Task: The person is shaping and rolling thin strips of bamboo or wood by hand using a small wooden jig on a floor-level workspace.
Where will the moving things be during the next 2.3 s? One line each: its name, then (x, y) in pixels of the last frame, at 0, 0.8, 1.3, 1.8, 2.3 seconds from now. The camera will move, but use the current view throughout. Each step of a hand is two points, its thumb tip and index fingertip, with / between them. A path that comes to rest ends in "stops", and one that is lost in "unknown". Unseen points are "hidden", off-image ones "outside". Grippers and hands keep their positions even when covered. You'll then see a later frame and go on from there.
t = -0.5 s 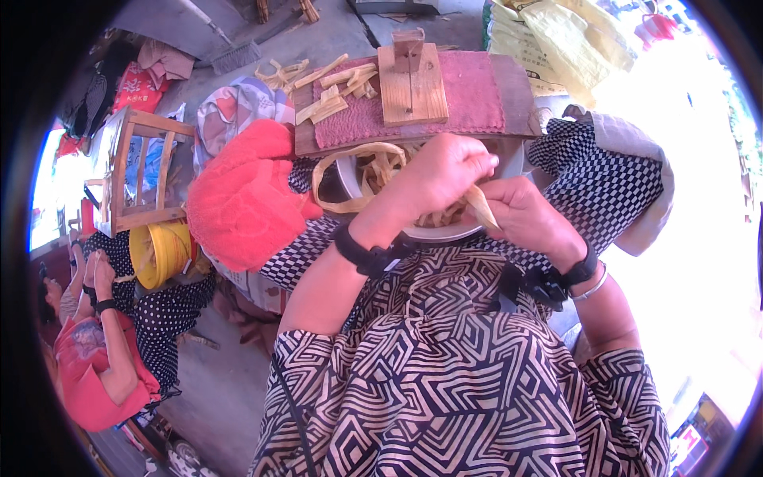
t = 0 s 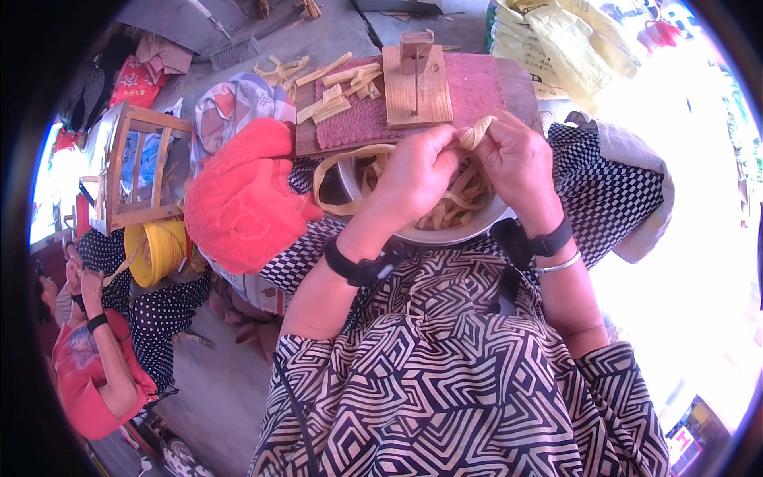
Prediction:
long pale yellow strip: (470, 137) (445, 164) (459, 151) (427, 97) (326, 170)
left hand: (464, 154)/(474, 145) (433, 174)/(439, 180) (437, 162)/(436, 162) (405, 96)/(402, 100) (443, 125)/(441, 132)
right hand: (469, 131)/(475, 124) (472, 141)/(472, 131) (469, 152)/(460, 143) (458, 94)/(452, 90) (450, 114)/(449, 108)

